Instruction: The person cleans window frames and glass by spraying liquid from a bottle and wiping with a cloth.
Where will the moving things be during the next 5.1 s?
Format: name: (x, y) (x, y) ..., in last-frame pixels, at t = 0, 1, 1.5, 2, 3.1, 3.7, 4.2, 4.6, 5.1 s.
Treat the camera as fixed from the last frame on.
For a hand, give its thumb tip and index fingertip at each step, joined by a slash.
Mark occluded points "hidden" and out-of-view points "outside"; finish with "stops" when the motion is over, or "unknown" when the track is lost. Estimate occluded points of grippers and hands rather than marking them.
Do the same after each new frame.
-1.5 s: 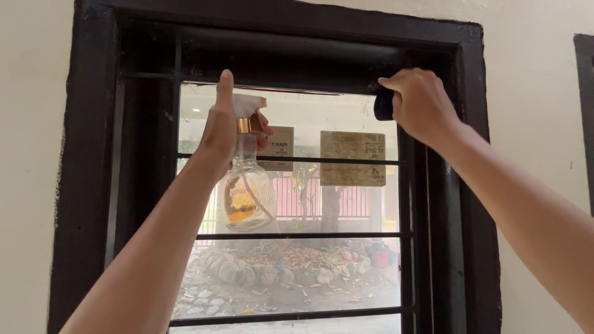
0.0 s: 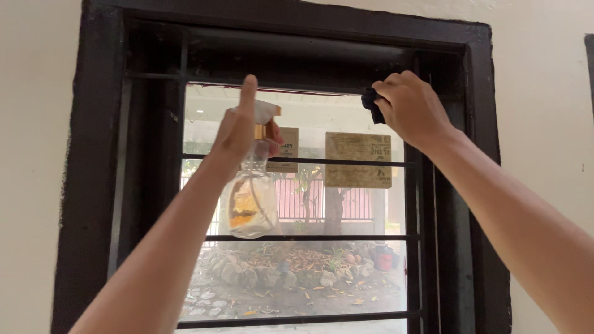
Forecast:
clear spray bottle: (251, 184) (254, 185) (258, 181) (254, 183) (160, 178) (88, 176) (78, 180) (67, 178) (124, 126)
dark navy cloth: (373, 105) (362, 104) (328, 102) (334, 101) (286, 99) (176, 93) (187, 92) (162, 87) (219, 59)
left hand: (247, 80)/(280, 114) (251, 81)/(282, 116) (241, 78)/(280, 108) (234, 79)/(270, 110) (116, 62)/(183, 98) (46, 56)/(124, 99) (42, 57)/(117, 103) (21, 52)/(101, 109) outside/(148, 65)
right hand: (378, 101)/(377, 89) (366, 102)/(368, 88) (330, 97)/(333, 89) (337, 101)/(340, 86) (289, 99)/(295, 85) (176, 85)/(185, 83) (186, 86)/(187, 74) (177, 82)/(167, 71) (225, 53)/(220, 35)

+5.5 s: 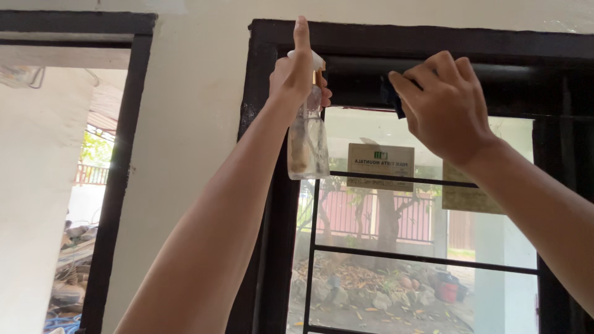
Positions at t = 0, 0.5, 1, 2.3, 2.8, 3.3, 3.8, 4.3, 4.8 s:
clear spray bottle: (307, 130) (285, 148) (246, 161) (239, 168) (237, 169) (235, 170) stops
dark navy cloth: (393, 96) (368, 93) (334, 64) (304, 98) (301, 78) (304, 82) (298, 60) (270, 103) (289, 89)
left hand: (300, 21)/(323, 74) (281, 38)/(305, 93) (245, 55)/(273, 103) (227, 66)/(263, 118) (225, 69)/(265, 107) (222, 68)/(263, 112) (211, 71)/(255, 102) (198, 70)/(247, 103) (250, 100)/(255, 115)
right hand: (398, 91)/(394, 78) (374, 87)/(372, 74) (337, 66)/(339, 55) (302, 91)/(319, 90) (307, 72)/(316, 84) (304, 76)/(313, 85) (299, 52)/(303, 42) (281, 113)/(269, 86) (293, 92)/(288, 81)

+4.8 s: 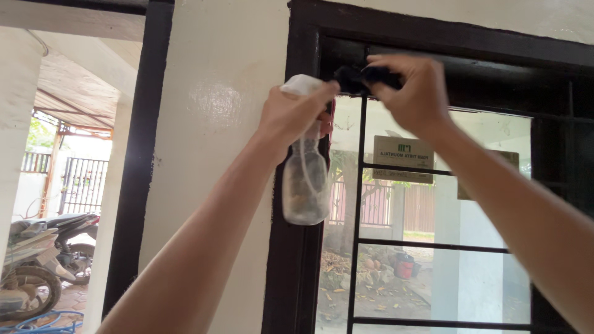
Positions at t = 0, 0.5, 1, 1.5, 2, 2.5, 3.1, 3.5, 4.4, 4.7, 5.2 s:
clear spray bottle: (304, 167) (336, 165) (311, 162) (304, 161) (305, 163) (307, 165) (307, 167) (333, 187) (356, 171) (352, 199) (323, 195)
dark navy cloth: (364, 80) (381, 98) (347, 56) (338, 92) (339, 101) (327, 100) (325, 99) (402, 88) (460, 131) (445, 133) (385, 130)
left hand: (336, 90)/(328, 106) (370, 98)/(347, 103) (317, 87)/(315, 89) (310, 87)/(313, 96) (317, 90)/(318, 100) (316, 83)/(320, 102) (317, 85)/(321, 105) (364, 106)/(358, 122) (387, 65)/(376, 119) (387, 91)/(371, 139) (347, 84)/(349, 136)
right hand: (368, 83)/(364, 71) (384, 95)/(380, 85) (359, 54)/(364, 39) (353, 99)/(343, 79) (353, 99)/(351, 91) (343, 98)/(337, 89) (342, 94)/(337, 89) (421, 86)/(416, 91) (471, 127)/(468, 128) (461, 130)/(461, 127) (404, 126)/(399, 127)

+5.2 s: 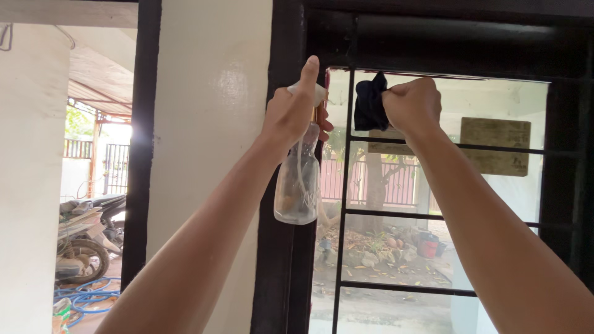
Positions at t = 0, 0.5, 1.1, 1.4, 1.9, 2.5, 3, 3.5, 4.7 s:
clear spray bottle: (299, 167) (292, 166) (295, 167) (295, 167) (292, 171) (293, 173) (290, 175) (334, 215) (521, 225)
dark navy cloth: (370, 103) (351, 91) (344, 88) (339, 111) (340, 100) (338, 91) (338, 120) (478, 104) outside
left hand: (314, 58)/(326, 110) (297, 63)/(322, 100) (301, 64)/(324, 104) (300, 65)/(324, 101) (296, 70)/(320, 109) (294, 69)/(323, 106) (295, 74)/(318, 116) (362, 141)/(366, 153) (550, 126)/(530, 168)
right hand: (389, 98)/(384, 99) (364, 83)/(356, 87) (346, 80)/(340, 87) (345, 103)/(345, 110) (344, 93)/(344, 95) (346, 80)/(350, 93) (345, 111)/(347, 116) (498, 98)/(492, 98) outside

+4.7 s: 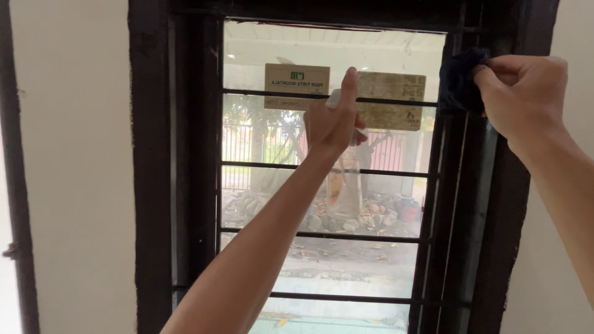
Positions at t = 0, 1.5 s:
clear spray bottle: (343, 169) (134, 158)
dark navy cloth: (462, 83) (225, 80)
left hand: (355, 70)/(359, 115) (139, 69)/(169, 103)
right hand: (479, 69)/(477, 69) (218, 66)/(217, 63)

